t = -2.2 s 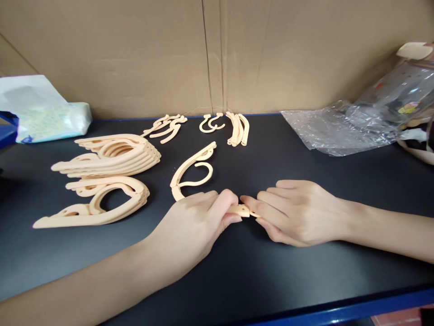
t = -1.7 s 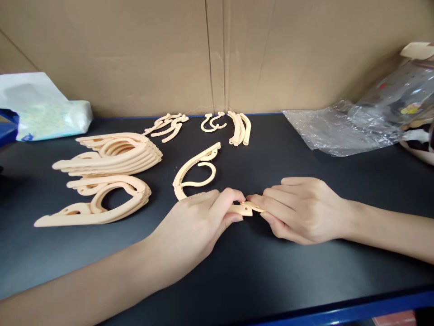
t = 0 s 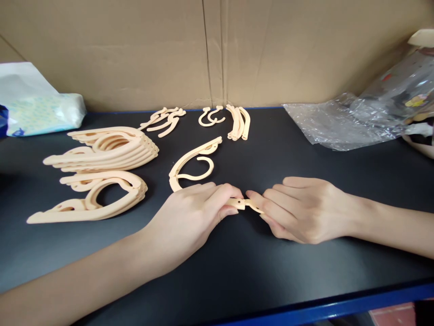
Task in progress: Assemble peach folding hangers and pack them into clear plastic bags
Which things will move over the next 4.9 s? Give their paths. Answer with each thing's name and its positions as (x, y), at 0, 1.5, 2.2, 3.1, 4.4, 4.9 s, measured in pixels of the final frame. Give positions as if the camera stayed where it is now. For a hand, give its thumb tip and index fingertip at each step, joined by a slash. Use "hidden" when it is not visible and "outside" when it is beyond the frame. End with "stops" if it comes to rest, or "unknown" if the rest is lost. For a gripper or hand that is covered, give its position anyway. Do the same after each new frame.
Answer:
peach folding hanger: (183, 179) (185, 179) (205, 193) (212, 192) (228, 193) (239, 197)
peach notched hanger clip piece: (256, 208) (261, 211) (234, 193) (233, 205) (238, 190) (250, 196)
left hand: (234, 204)/(237, 203) (234, 211)/(235, 210) (210, 176)/(215, 168) (209, 175)/(206, 160) (212, 189)/(231, 174) (214, 188)/(228, 181)
right hand: (261, 213)/(254, 199) (258, 214)/(258, 204) (264, 198)/(251, 206) (261, 217)/(251, 217) (258, 183)/(258, 186) (261, 177)/(260, 178)

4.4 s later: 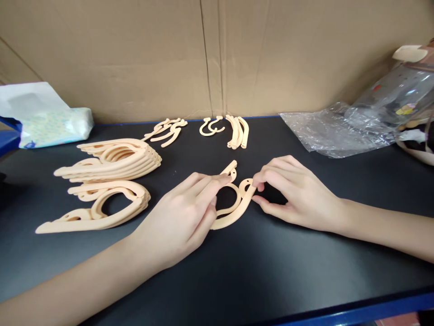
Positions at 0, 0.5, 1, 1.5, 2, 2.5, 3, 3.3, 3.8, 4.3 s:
peach folding hanger: (229, 201) (240, 205) (247, 210) (249, 215) (242, 214) (235, 209) (235, 209) (235, 210) (235, 204) (237, 207)
peach notched hanger clip piece: (238, 198) (250, 203) (254, 207) hidden hidden hidden hidden hidden hidden hidden
left hand: (214, 198)/(232, 183) (215, 196)/(229, 189) (217, 208)/(228, 202) (236, 230)/(240, 192) (239, 237)/(241, 188) (238, 229)/(233, 187) (237, 230)/(232, 189) (239, 233)/(232, 190) (240, 227)/(229, 185) (236, 228)/(232, 185)
right hand: (258, 191)/(258, 194) (261, 185)/(259, 186) (259, 189)/(255, 189) (258, 206)/(254, 203) (255, 225)/(254, 207) (256, 243)/(237, 207) (255, 241)/(237, 208) (255, 241)/(237, 209) (251, 233)/(245, 188) (251, 233)/(247, 192)

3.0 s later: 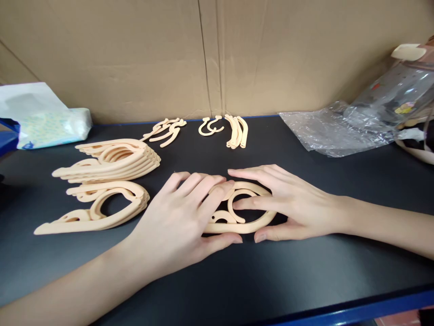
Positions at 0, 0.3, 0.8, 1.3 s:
right hand: (254, 241)/(236, 207) (254, 241)/(236, 208) (250, 232)/(244, 188) (250, 232)/(246, 192)

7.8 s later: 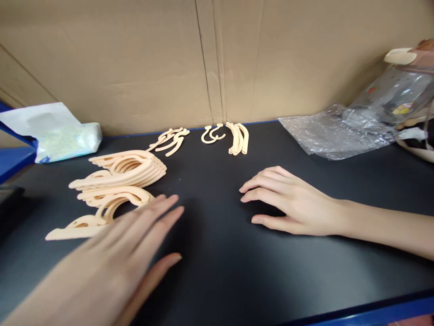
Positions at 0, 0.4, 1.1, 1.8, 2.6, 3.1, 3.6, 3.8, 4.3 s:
peach notched hanger clip piece: hidden hidden hidden (213, 170) (212, 174) (211, 178) (216, 189) (218, 237) (219, 240)
peach notched hanger clip piece: hidden hidden hidden (221, 172) (227, 185) (229, 192) (236, 213) stops
peach hanger hook: (205, 138) (205, 138) (205, 138) (205, 138) (205, 138) (202, 137) (201, 170) (204, 175) (204, 175)
bunch of peach hanger clip pieces: (163, 139) (163, 139) (163, 139) (163, 139) (163, 139) (163, 139) (163, 139) (163, 139) (154, 141)
right hand: (253, 220)/(246, 205) (253, 218)/(244, 203) (254, 217)/(246, 205) (252, 215)/(243, 201) (243, 169)/(236, 167) (211, 139)/(213, 143) (217, 172)/(218, 176) (207, 157)/(202, 162) (158, 151)/(151, 141)

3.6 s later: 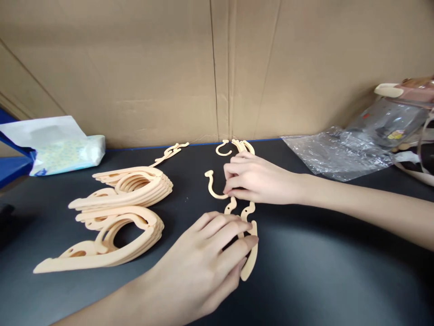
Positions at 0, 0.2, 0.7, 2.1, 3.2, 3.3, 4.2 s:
peach notched hanger clip piece: (231, 211) (237, 269) (238, 272) (238, 272) (238, 272) (238, 272) (240, 284)
peach curved hanger arm: hidden hidden hidden hidden (252, 156) (252, 156) (277, 177)
peach curved hanger arm: hidden hidden hidden hidden (258, 147) (258, 149) (281, 173)
bunch of peach hanger clip pieces: (170, 152) (170, 152) (164, 157) (180, 167) stops
left hand: (241, 254)/(259, 244) (238, 244)/(250, 219) (240, 246)/(248, 219) (241, 248)/(249, 222) (240, 247)/(249, 219) (241, 247)/(249, 220) (245, 258)/(254, 226)
right hand: (228, 191)/(228, 195) (220, 176)/(213, 180) (166, 166)/(159, 155) unknown

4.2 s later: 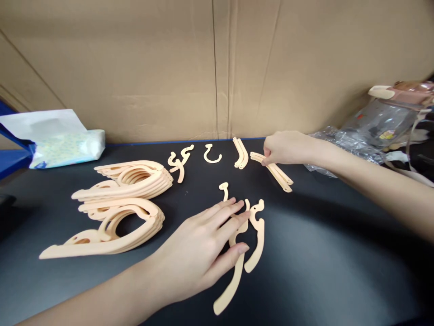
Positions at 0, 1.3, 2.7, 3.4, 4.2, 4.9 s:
peach notched hanger clip piece: (237, 270) (244, 291) stops
peach hanger hook: (225, 194) (252, 237) (246, 162) (243, 170) (237, 176) (244, 183)
peach curved hanger arm: (274, 173) (237, 199) (247, 209) (217, 225) (216, 222) (214, 219)
peach curved hanger arm: (277, 169) (238, 193) (223, 194) stops
left hand: (242, 246)/(251, 217) (221, 208)/(229, 194) (224, 201)/(223, 200) (235, 191)/(242, 211) (244, 225)/(234, 239) (244, 222)/(236, 233)
right hand: (266, 162)/(272, 164) (254, 211)/(252, 211) (251, 182)/(253, 184) (252, 182)/(245, 184) (256, 208)/(256, 203) (257, 220)/(249, 211)

